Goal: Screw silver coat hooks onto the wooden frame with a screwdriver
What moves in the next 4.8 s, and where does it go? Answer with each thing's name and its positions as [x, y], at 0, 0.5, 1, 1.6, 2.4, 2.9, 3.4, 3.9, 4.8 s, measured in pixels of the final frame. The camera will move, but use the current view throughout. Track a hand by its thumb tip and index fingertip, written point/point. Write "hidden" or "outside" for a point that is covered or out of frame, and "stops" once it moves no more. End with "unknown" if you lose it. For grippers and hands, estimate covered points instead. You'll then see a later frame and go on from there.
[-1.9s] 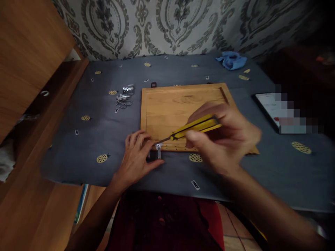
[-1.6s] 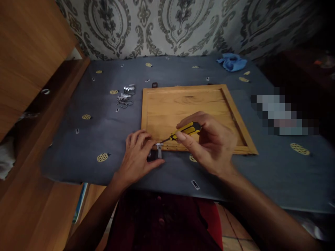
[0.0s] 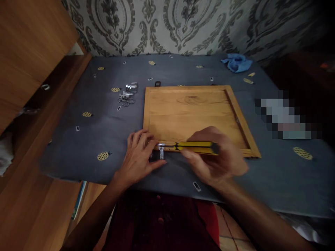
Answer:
yellow and black screwdriver: [188, 146] [184, 140] [184, 141] [180, 140] [188, 140] [181, 141] [179, 141] [177, 143] [181, 142]
right hand: [175, 147]/[183, 143] [175, 137]/[185, 140] [173, 140]/[183, 143] [171, 140]/[175, 140] [180, 141]/[180, 140] [174, 142]/[173, 139] [169, 143]/[174, 141] [170, 146]/[174, 152] [173, 143]/[174, 142]

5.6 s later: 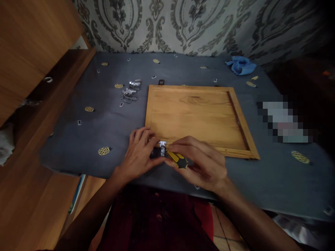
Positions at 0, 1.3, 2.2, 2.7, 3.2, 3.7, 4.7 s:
yellow and black screwdriver: [174, 157] [196, 134] [180, 139] [180, 139] [194, 143] [187, 139] [182, 141]
right hand: [169, 158]/[164, 153] [182, 133]/[189, 139] [171, 145]/[171, 144] [170, 143]/[173, 145] [179, 142]/[184, 144] [175, 141]/[181, 141] [170, 145]/[171, 146]

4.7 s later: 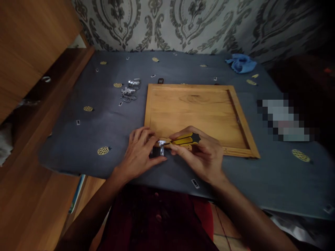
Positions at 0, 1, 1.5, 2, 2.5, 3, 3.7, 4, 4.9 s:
yellow and black screwdriver: [181, 141] [186, 138] [183, 139] [183, 138] [193, 140] [188, 141] [184, 138] [182, 138] [186, 138]
right hand: [169, 144]/[170, 145] [172, 140]/[175, 142] [171, 143]/[172, 141] [167, 142]/[173, 145] [177, 140]/[182, 147] [173, 141]/[178, 147] [171, 144]/[171, 147] [166, 141]/[172, 147] [171, 139]/[176, 148]

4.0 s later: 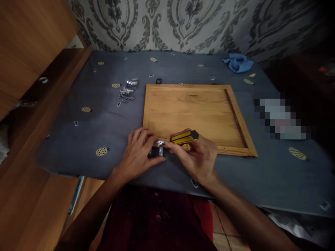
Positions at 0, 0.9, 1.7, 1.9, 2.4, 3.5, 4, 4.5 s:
yellow and black screwdriver: [180, 138] [185, 138] [180, 138] [204, 138] [184, 136] [182, 138] [182, 140] [190, 141]
right hand: [164, 142]/[171, 147] [169, 139]/[174, 148] [166, 139]/[171, 145] [181, 134]/[185, 144] [169, 137]/[171, 137] [169, 142]/[168, 145] [167, 142]/[173, 150] [172, 138]/[178, 142]

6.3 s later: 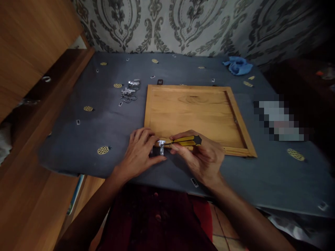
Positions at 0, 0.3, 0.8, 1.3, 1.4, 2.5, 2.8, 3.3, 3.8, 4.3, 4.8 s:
yellow and black screwdriver: [182, 142] [181, 141] [200, 139] [188, 141] [187, 141] [175, 129] [174, 129] [175, 131] [193, 137] [186, 136] [180, 139]
right hand: [169, 142]/[170, 144] [169, 140]/[171, 143] [189, 137]/[185, 140] [178, 140]/[176, 144] [178, 140]/[176, 143] [176, 121]/[167, 124] [183, 111]/[171, 128] [169, 117]/[171, 139] [206, 107]/[198, 136] [197, 109]/[187, 136] [174, 145]/[168, 141]

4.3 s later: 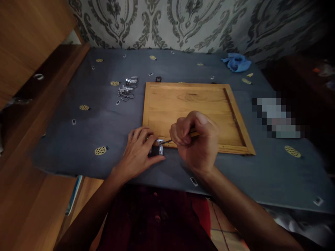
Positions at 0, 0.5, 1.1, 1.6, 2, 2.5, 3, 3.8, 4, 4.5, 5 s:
yellow and black screwdriver: [186, 136] [180, 139] [177, 136] [197, 128] [183, 133] [177, 135] [175, 133] [189, 131] [192, 124] [185, 117] [175, 120]
left hand: [166, 157]/[160, 141] [168, 157]/[162, 139] [167, 157]/[162, 139] [168, 156]/[160, 140] [167, 157]/[161, 139] [168, 156]/[160, 140] [167, 156]/[160, 140] [166, 155]/[160, 141] [164, 155]/[160, 140] [165, 158]/[160, 135] [144, 134]/[144, 127]
right hand: [198, 108]/[187, 136] [174, 146]/[167, 142] [165, 139]/[168, 138] [191, 117]/[191, 130] [177, 127]/[179, 135] [166, 140]/[170, 140] [165, 139]/[166, 137] [185, 125]/[183, 130] [196, 113]/[191, 120] [196, 109]/[196, 111] [184, 123]/[176, 120]

